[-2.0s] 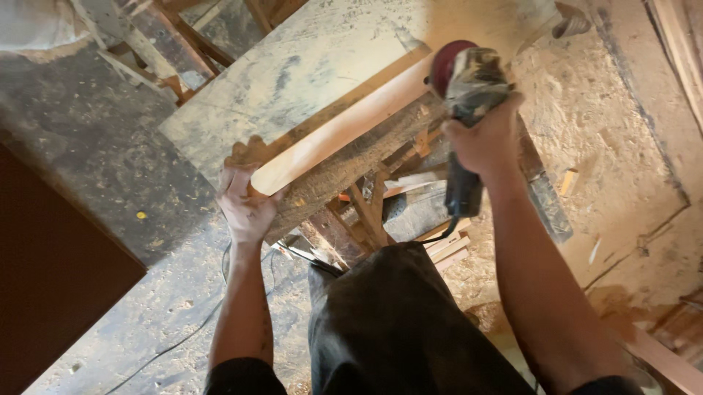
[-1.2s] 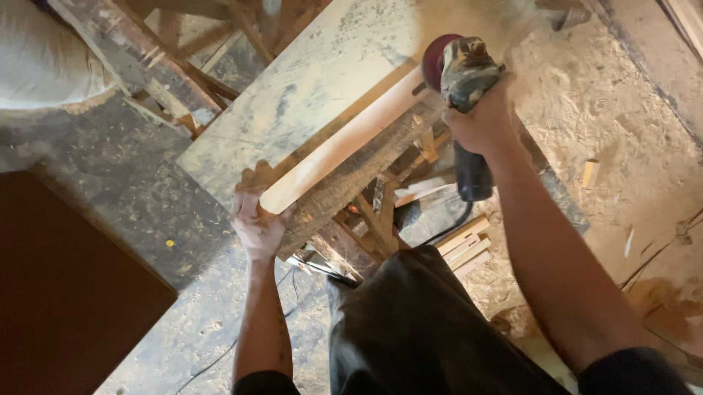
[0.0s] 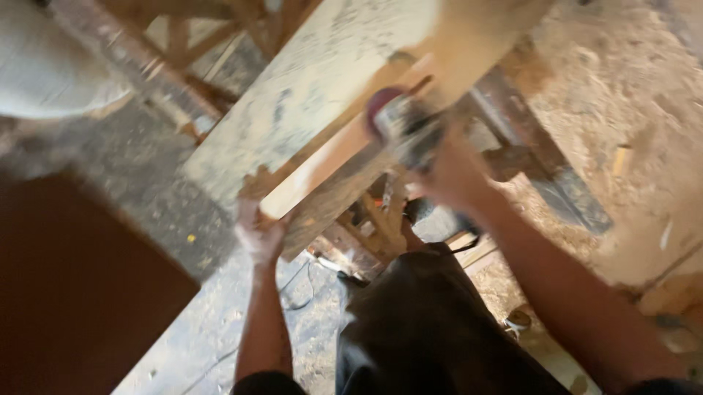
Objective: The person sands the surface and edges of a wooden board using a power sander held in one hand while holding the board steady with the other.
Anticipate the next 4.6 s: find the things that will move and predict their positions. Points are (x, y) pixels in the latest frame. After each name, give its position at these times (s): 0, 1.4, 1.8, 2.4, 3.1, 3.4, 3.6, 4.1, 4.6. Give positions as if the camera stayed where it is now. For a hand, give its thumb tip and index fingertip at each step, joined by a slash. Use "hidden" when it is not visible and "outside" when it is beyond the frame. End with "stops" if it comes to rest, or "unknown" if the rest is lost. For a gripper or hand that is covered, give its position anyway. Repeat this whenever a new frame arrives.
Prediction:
corded angle grinder with maroon sanding disc: (422, 145) (503, 106) (538, 150) (465, 174) (415, 176) (462, 150) (480, 138) (412, 163) (448, 136)
narrow light wooden board with slots: (343, 143) (350, 143) (334, 136) (350, 154) (346, 159) stops
left hand: (294, 206)/(269, 195) (292, 207)/(272, 200) (394, 241)/(388, 235) (348, 178)/(324, 149) (303, 216)/(279, 197) stops
right hand: (413, 175)/(442, 119) (487, 123)/(550, 78) (516, 157)/(531, 138) (454, 191)/(463, 163) (407, 198)/(428, 154) (450, 171)/(481, 128) (464, 153)/(500, 116) (407, 182)/(432, 141) (439, 160)/(469, 101)

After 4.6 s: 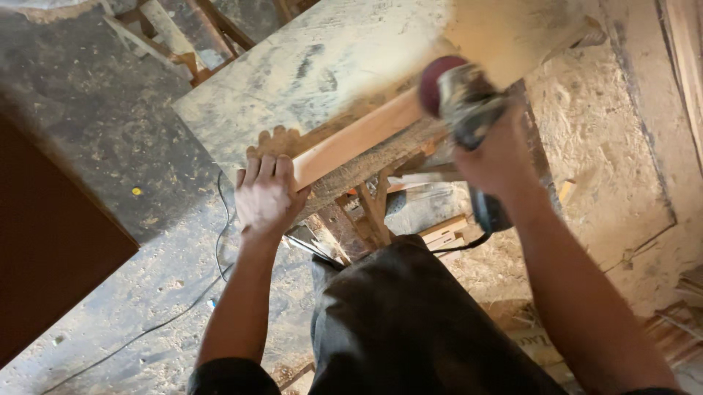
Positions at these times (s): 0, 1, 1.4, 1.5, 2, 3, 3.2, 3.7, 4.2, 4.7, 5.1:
corded angle grinder with maroon sanding disc: (476, 129) (396, 160) (492, 123) (482, 121) (368, 191) (322, 212) (394, 176) (524, 122) (541, 195) (545, 226) (565, 294)
narrow light wooden board with slots: (360, 134) (358, 135) (358, 134) (359, 134) (360, 134) (359, 136) (361, 140) (367, 123) (368, 113) (383, 127) (389, 147)
left hand: (306, 188)/(285, 168) (304, 186)/(282, 169) (303, 187)/(283, 173) (304, 187)/(283, 173) (267, 211)/(236, 185) (257, 212)/(246, 191) (268, 218)/(245, 196) (298, 196)/(274, 161) (330, 181)/(317, 179) (361, 193)/(373, 196) (383, 238)/(379, 211)
right hand: (461, 152)/(505, 97) (388, 187)/(416, 134) (475, 139)/(519, 100) (466, 140)/(515, 100) (359, 210)/(393, 160) (331, 239)/(343, 191) (385, 199)/(411, 156) (501, 129)/(551, 106) (524, 192)/(536, 175) (538, 227)/(550, 209) (554, 295)/(571, 270)

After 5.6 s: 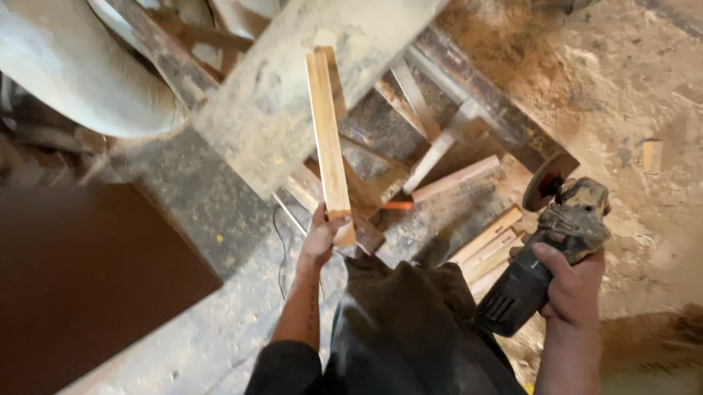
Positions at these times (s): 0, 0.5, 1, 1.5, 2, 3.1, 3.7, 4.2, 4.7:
corded angle grinder with maroon sanding disc: (552, 246) (526, 239) (375, 145) (264, 166) (247, 177) (322, 105) (407, 42) (437, 118) (459, 250)
narrow light wooden board with slots: (328, 147) (313, 133) (280, 81) (285, 84) (282, 93) (298, 102) (305, 100) (287, 77) (311, 140)
left hand: (346, 212)/(344, 199) (315, 221)/(301, 196) (249, 169)/(235, 142) (260, 186)/(230, 168) (262, 185)/(234, 166) (252, 190)/(231, 168) (251, 189)/(230, 168) (253, 155)/(217, 129) (272, 188)/(264, 188)
right hand: (537, 246)/(556, 220) (515, 239)/(530, 212) (366, 162)/(385, 123) (266, 183)/(265, 144) (254, 194)/(248, 153) (318, 123)/(328, 75) (398, 60)/(421, 10) (422, 125)/(446, 100) (445, 250)/(455, 239)

